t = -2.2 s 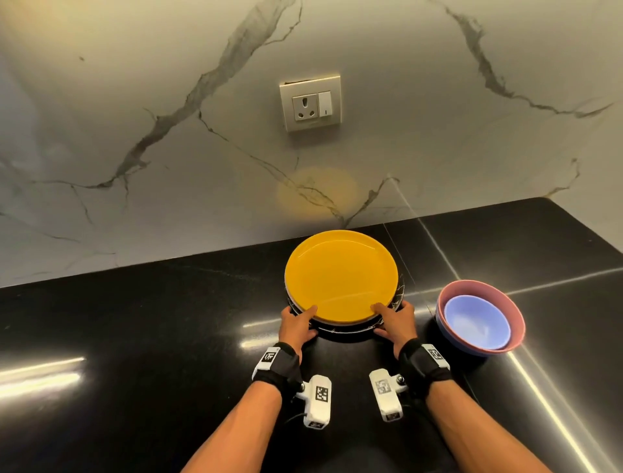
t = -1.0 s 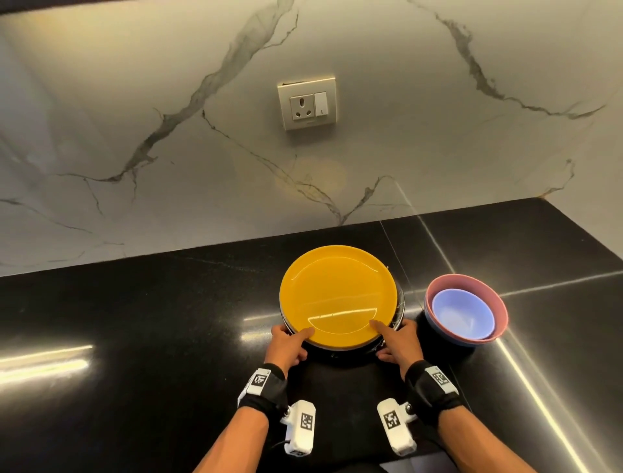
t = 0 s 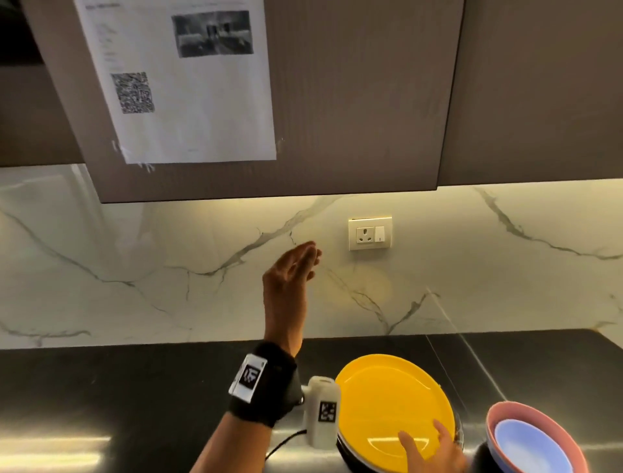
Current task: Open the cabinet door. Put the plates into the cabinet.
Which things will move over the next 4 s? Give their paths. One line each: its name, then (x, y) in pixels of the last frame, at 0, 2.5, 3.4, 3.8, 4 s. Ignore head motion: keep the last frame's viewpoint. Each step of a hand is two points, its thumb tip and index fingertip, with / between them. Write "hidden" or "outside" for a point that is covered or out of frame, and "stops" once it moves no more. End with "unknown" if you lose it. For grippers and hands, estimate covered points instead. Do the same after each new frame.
brown cabinet door with white inside: (263, 93) outside outside stops

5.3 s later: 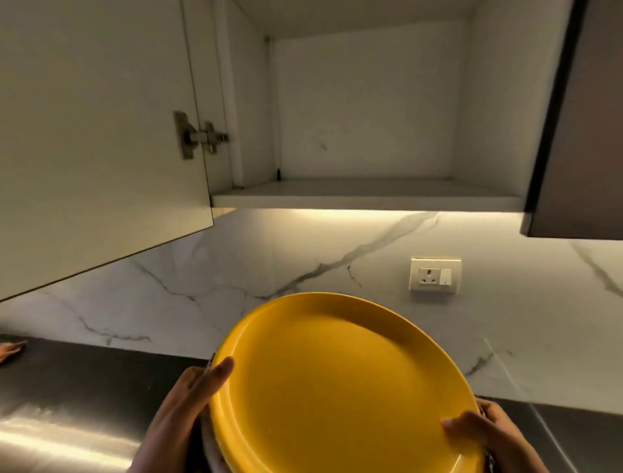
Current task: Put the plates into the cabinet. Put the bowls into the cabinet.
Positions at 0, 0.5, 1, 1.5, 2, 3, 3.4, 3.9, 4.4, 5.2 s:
stack of plates with yellow top plate: hidden (338, 262) (358, 155) (365, 167) (377, 175) (388, 172) (396, 171) stops
nested pink and blue bowls: outside outside outside outside outside outside outside outside outside (583, 463)

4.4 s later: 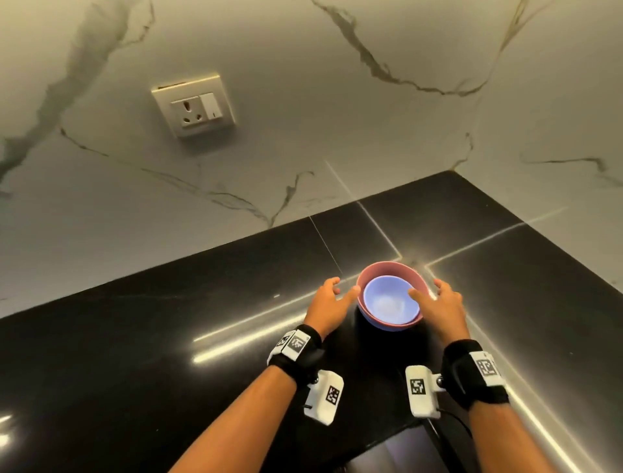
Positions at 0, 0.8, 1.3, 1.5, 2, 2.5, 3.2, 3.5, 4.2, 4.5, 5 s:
nested pink and blue bowls: (392, 295) (333, 260) outside outside hidden hidden hidden hidden hidden hidden hidden
left hand: (360, 287)/(342, 279) (322, 302)/(307, 243) outside outside unknown
right hand: (407, 291)/(429, 282) (341, 258)/(346, 236) outside/(61, 152) outside unknown

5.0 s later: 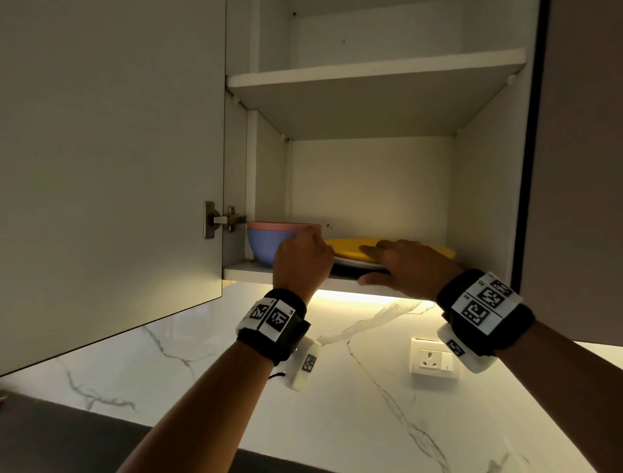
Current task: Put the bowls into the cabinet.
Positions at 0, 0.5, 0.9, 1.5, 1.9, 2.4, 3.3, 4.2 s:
stack of plates with yellow top plate: (382, 255) (389, 253) (397, 241) (398, 238) (400, 238) (408, 240) (397, 219) (391, 215)
nested pink and blue bowls: (280, 242) (279, 242) (280, 242) (291, 242) (302, 248) stops
left hand: (319, 239)/(322, 248) (312, 239)/(312, 237) (312, 228)/(308, 236) (313, 228)/(312, 225) (331, 188)/(331, 222) (367, 214)/(363, 218) (359, 205)/(355, 199) (355, 198)/(349, 192)
right hand: (358, 279)/(363, 252) (376, 259)/(375, 235) (374, 233)/(382, 217) (367, 226)/(382, 216) (368, 229)/(383, 220) (368, 247)/(379, 232) (382, 260)/(379, 229) (394, 248)/(377, 226)

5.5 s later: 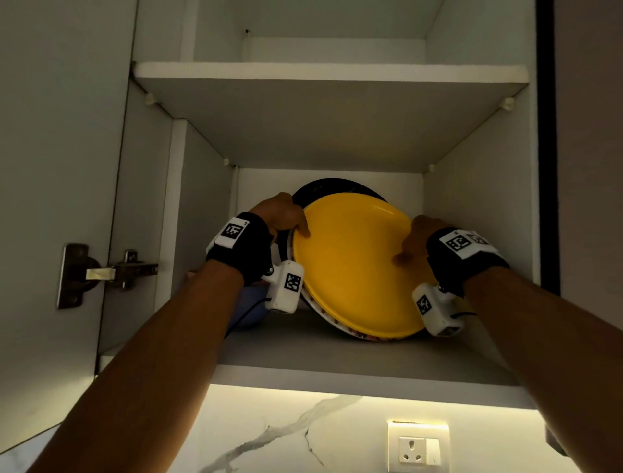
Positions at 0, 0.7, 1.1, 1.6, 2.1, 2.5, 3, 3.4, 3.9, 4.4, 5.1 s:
stack of plates with yellow top plate: (360, 261) (354, 249) (349, 252) (347, 251) (348, 251) (351, 249) stops
left hand: (314, 237)/(296, 212) (307, 232)/(298, 204) (303, 231)/(294, 205) (300, 230)/(288, 200) (293, 227)/(292, 202) (293, 225)/(292, 209) (295, 231)/(292, 210) (293, 233)/(290, 210) (293, 227)/(290, 212) (293, 228)/(285, 211) (295, 222)/(282, 202)
right hand: (394, 261)/(419, 232) (383, 251)/(419, 211) (376, 254)/(415, 218) (374, 255)/(415, 217) (375, 256)/(415, 216) (374, 254)/(414, 215) (378, 257)/(416, 217) (383, 251)/(413, 207) (379, 251)/(392, 212) (386, 254)/(389, 216) (382, 252)/(388, 218)

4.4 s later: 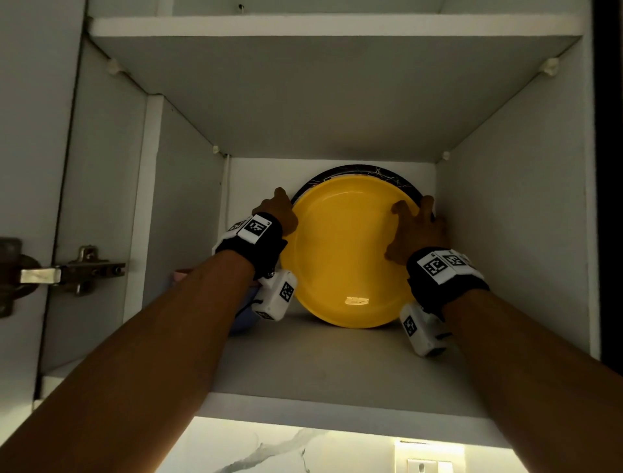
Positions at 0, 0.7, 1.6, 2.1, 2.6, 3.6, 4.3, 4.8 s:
stack of plates with yellow top plate: (354, 248) (356, 247) (365, 241) stops
nested pink and blue bowls: (242, 307) (242, 307) (242, 307) (231, 299) (234, 301) (315, 276) (288, 303) (273, 314)
left hand: (289, 223)/(281, 205) (291, 217)/(277, 194) (283, 211)/(265, 213) (226, 307)/(218, 290) (224, 276)/(228, 274) (276, 252)/(283, 259) (235, 294)/(248, 307) (208, 329)/(220, 329)
right hand: (393, 253)/(396, 210) (388, 250)/(395, 212) (322, 244)/(341, 223) (323, 238)/(340, 227) (352, 232)/(370, 222) (304, 295)/(330, 200) (256, 312)/(280, 240) (236, 331)/(254, 262)

